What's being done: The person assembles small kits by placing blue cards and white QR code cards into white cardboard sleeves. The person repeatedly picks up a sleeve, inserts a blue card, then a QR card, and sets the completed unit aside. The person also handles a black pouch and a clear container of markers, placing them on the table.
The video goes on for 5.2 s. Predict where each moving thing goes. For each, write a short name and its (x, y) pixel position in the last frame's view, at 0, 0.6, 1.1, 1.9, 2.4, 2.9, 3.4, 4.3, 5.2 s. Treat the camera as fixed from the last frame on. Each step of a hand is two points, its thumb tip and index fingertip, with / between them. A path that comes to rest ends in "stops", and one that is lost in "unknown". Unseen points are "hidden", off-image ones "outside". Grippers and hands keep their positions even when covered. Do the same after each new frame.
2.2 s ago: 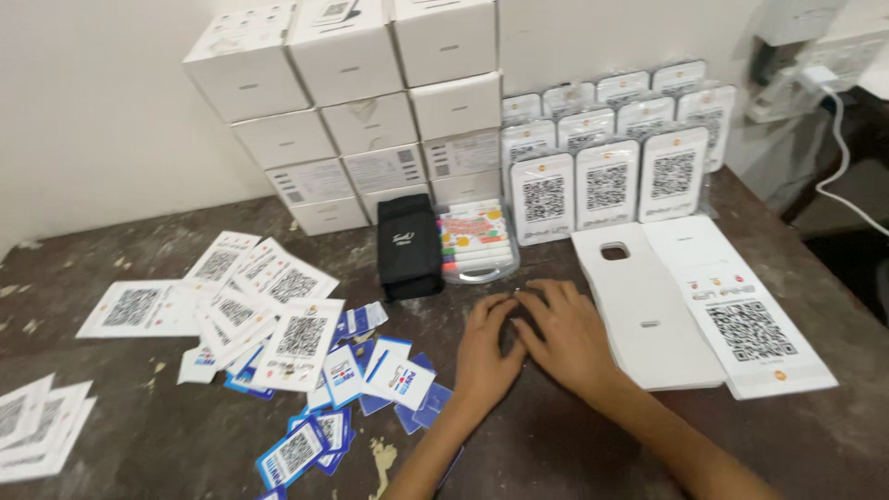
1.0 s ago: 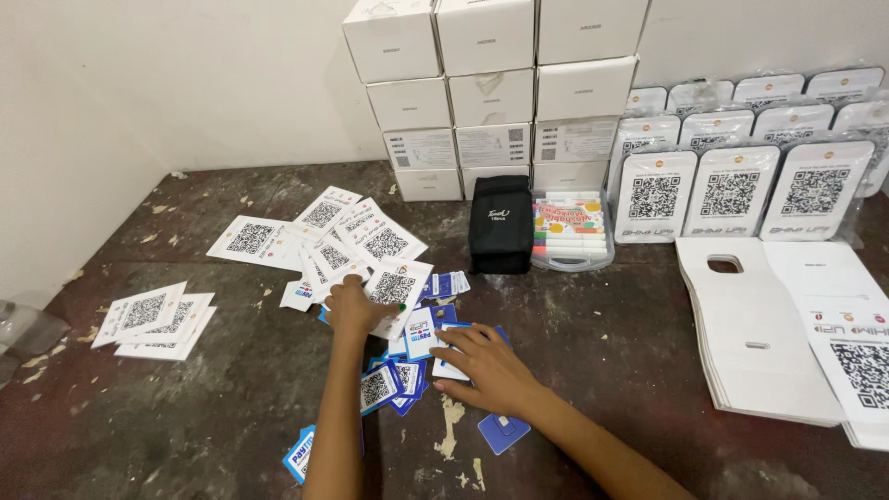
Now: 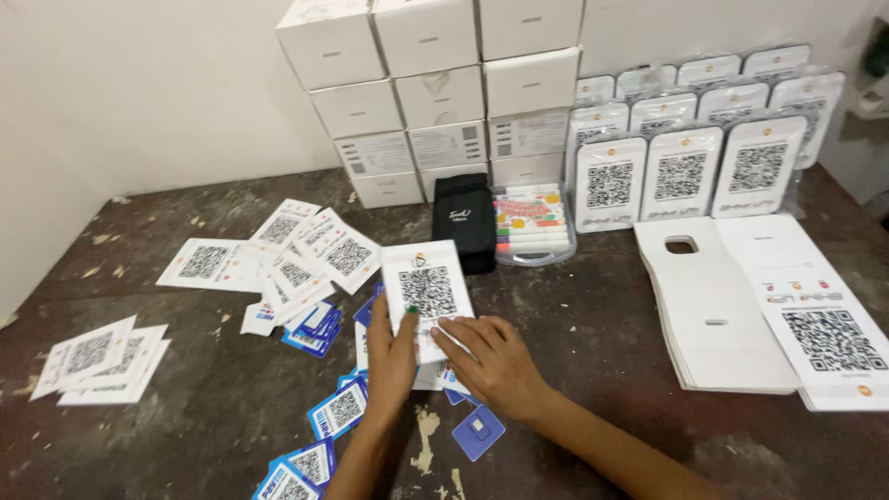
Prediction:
white QR code card: (428, 297) (625, 289) (628, 288) (602, 303) (614, 281) stops
left hand: (412, 314)/(407, 292) (588, 303)/(578, 276) (603, 327)/(598, 297) (569, 319)/(567, 300) (550, 262)/(546, 264) (547, 264)/(541, 261) (545, 266)/(539, 260) (514, 310)/(509, 291) (364, 275)/(367, 279)
right hand: (453, 365)/(437, 331) (640, 335)/(623, 304) (642, 336)/(620, 301) (621, 351)/(594, 314) (639, 342)/(612, 306) (638, 326)/(613, 287) (642, 318)/(609, 281) (569, 329)/(545, 291) (398, 336)/(420, 308)

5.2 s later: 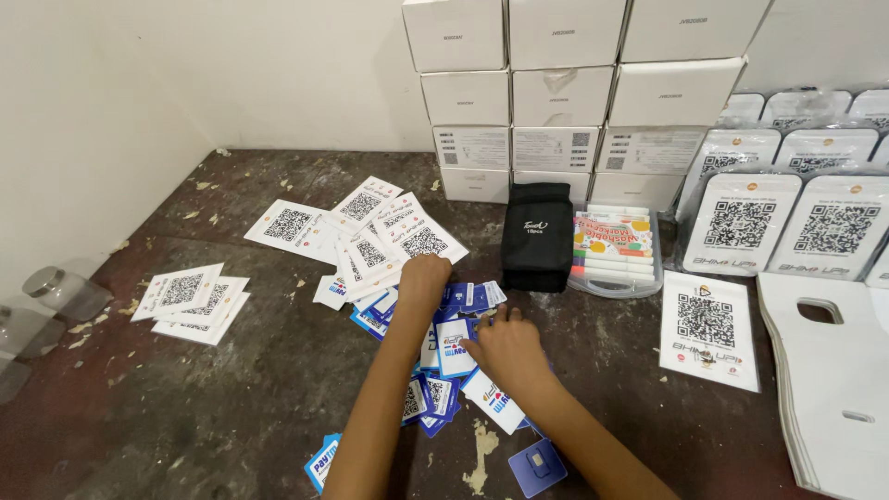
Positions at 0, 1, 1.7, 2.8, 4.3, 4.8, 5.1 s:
white QR code card: (424, 243) (604, 291) (711, 336) stops
left hand: (435, 272)/(437, 276) (585, 322)/(586, 308) (672, 375)/(678, 349) (674, 374)/(671, 350) (405, 266)/(409, 259) (425, 252)/(424, 260) (409, 253)/(410, 257)
right hand: (465, 344)/(491, 320) (645, 329)/(635, 301) (738, 393)/(727, 365) (742, 402)/(723, 377) (433, 347)/(449, 306) stops

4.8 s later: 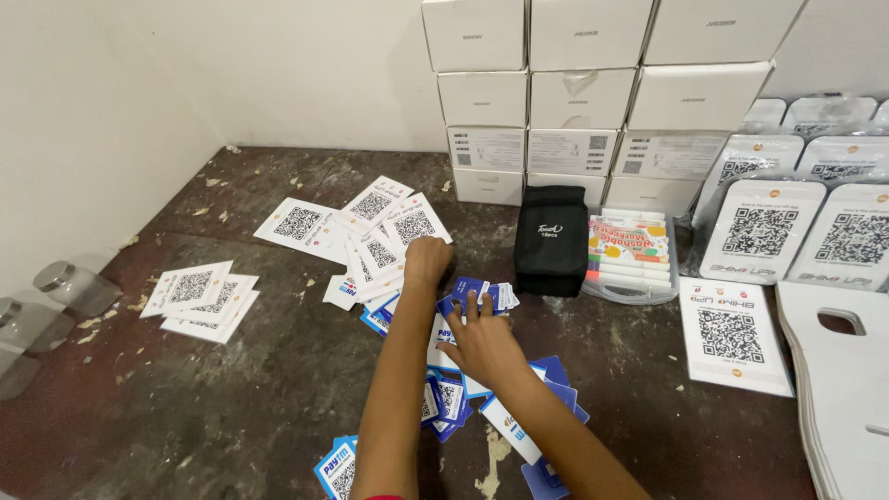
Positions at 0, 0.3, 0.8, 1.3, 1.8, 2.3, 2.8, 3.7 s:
white QR code card: (413, 226) (414, 227) (413, 224) (418, 232) (509, 322) (588, 330) (704, 332) (747, 333)
left hand: (437, 252)/(434, 260) (420, 252)/(422, 257) (428, 250)/(429, 258) (408, 256)/(400, 255) (470, 274)/(473, 275) (570, 322)/(551, 278) (675, 338)/(672, 327) (692, 358)/(685, 327)
right hand: (440, 344)/(457, 304) (442, 345)/(457, 306) (444, 344)/(460, 306) (443, 348)/(456, 307) (522, 355)/(523, 277) (586, 349)/(580, 330) (703, 406)/(694, 347) (742, 379)/(728, 343)

